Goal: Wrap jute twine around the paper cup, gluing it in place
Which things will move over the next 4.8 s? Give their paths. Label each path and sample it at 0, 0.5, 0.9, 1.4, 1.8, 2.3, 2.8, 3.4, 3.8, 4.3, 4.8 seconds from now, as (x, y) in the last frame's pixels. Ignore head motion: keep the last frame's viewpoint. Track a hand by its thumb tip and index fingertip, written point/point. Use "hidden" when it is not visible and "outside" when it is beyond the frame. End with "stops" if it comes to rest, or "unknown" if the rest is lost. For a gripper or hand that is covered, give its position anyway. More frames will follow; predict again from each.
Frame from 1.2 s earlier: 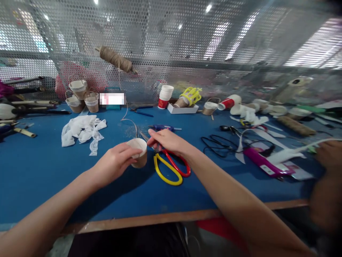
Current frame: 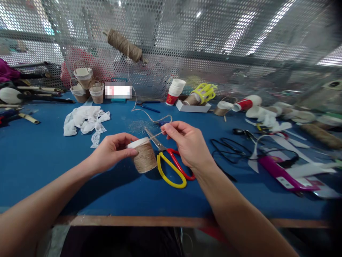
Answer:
jute twine strand: (159, 133) (157, 134) (157, 133) (157, 133) (156, 132) (152, 131) stops
left hand: (139, 151)/(139, 145) (138, 150)/(138, 142) (136, 148)/(137, 140) (137, 148)/(137, 141) (136, 150)/(138, 141) (138, 154)/(141, 145) (138, 152)/(139, 153) (137, 152)/(137, 155) (144, 157)/(142, 154) (142, 160)/(141, 160) (142, 158)/(140, 159)
right hand: (165, 125)/(162, 129) (163, 127)/(161, 131) (162, 127)/(161, 133) (162, 127)/(161, 133) (157, 129)/(157, 135) (153, 134)/(152, 142) (151, 135)/(151, 143) (153, 133)/(153, 142) (150, 139)/(150, 143) stops

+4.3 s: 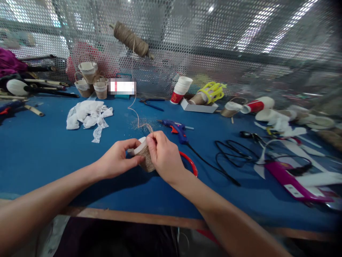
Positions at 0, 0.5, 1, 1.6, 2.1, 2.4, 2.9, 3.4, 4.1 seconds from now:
twine-wrapped paper cup: (145, 154) (145, 154) (143, 154) (141, 157) (141, 157) (145, 149) stops
blue hot glue gun: (177, 128) (177, 128) (177, 128) (177, 128) (177, 128) (177, 128) (175, 126) (180, 128) (176, 137)
jute twine strand: (149, 128) (151, 128) (151, 128) (149, 129) (148, 129) (139, 122) stops
left hand: (143, 157)/(141, 157) (143, 155)/(140, 156) (142, 149)/(139, 154) (141, 148)/(135, 155) (140, 150)/(134, 153) (140, 148)/(136, 151) (137, 150)/(134, 154) (138, 142)/(134, 148) (138, 142)/(133, 147)
right hand: (149, 138)/(147, 143) (150, 137)/(150, 142) (150, 137)/(150, 141) (147, 140)/(147, 142) (146, 140)/(147, 143) (169, 120)/(169, 122) (174, 129)/(176, 128) (173, 143)/(169, 142) (167, 149)/(174, 156)

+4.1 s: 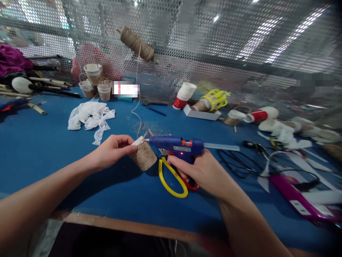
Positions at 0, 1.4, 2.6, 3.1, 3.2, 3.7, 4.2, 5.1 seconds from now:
blue hot glue gun: (181, 146) (176, 154) (182, 149) (180, 151) (182, 150) (182, 146) (180, 151) (180, 146)
left hand: (139, 147)/(134, 152) (136, 147)/(140, 139) stops
right hand: (169, 157)/(176, 164) (172, 164)/(165, 166) (172, 156)/(177, 165) (169, 158)/(174, 167) (170, 158)/(175, 167) (170, 155)/(179, 164) (168, 158)/(177, 170) (172, 153)/(173, 159)

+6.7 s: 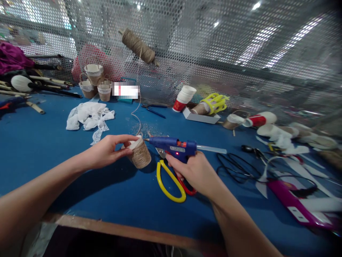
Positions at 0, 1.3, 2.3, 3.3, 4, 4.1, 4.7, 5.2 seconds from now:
twine-wrapped paper cup: (140, 153) (141, 158) (141, 176) (134, 173) (132, 177) (132, 177) (136, 174) (134, 173)
blue hot glue gun: (176, 147) (184, 142) stops
jute twine strand: (140, 126) (140, 126) (149, 151) (150, 156) (150, 160) (150, 160) (145, 155) (144, 154)
left hand: (134, 149)/(139, 140) (134, 158)/(144, 153) (134, 165)/(147, 159) (131, 157)/(141, 151) (128, 157)/(137, 151) (128, 157)/(137, 150) (139, 173)/(136, 169) (138, 173)/(136, 169)
right hand: (165, 155)/(177, 167) (147, 128)/(141, 147) (153, 141)/(152, 153) (151, 156)/(158, 164) (149, 165)/(147, 165) (149, 166)/(148, 168) (147, 162)/(144, 164) (145, 161)/(143, 164)

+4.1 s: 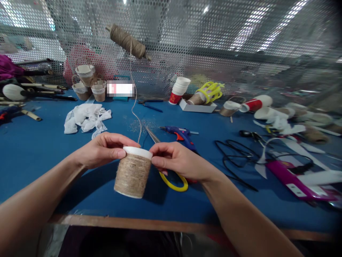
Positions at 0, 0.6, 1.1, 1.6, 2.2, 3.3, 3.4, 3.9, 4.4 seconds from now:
twine-wrapped paper cup: (133, 172) (137, 170) (135, 169) (138, 160) (138, 152) (136, 148) stops
blue hot glue gun: (180, 133) (180, 133) (180, 133) (180, 133) (177, 131) (179, 114) (173, 121) (171, 139) (170, 143)
jute twine strand: (150, 155) (145, 151) (143, 149) (146, 139) (136, 122) stops
left hand: (127, 154)/(136, 147) (141, 168)/(137, 165) (139, 168)/(138, 165) (142, 161)/(138, 164) (134, 145)/(128, 150) stops
right hand: (149, 160)/(148, 162) (147, 157)/(145, 159) (145, 157)/(143, 159) (145, 155)/(142, 159) (180, 128)/(184, 125) (173, 133)/(174, 134) (166, 139)/(164, 139) (162, 150)/(168, 156) (162, 151)/(166, 160)

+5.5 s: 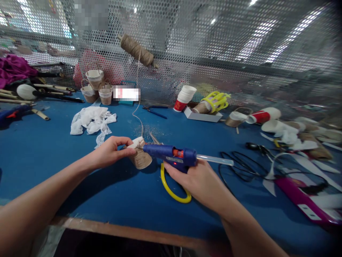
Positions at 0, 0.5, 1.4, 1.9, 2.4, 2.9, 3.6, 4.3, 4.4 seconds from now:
blue hot glue gun: (174, 156) (178, 152) (178, 149) (175, 155) (178, 148) (178, 149) (178, 151) (179, 139) (182, 135)
right hand: (169, 165)/(164, 167) (169, 160)/(170, 165) (172, 156)/(174, 163) (168, 163)/(165, 169) (171, 155)/(173, 163) (170, 157)/(173, 164) (167, 159)/(175, 166) (169, 149)/(183, 162) (173, 143)/(180, 150)

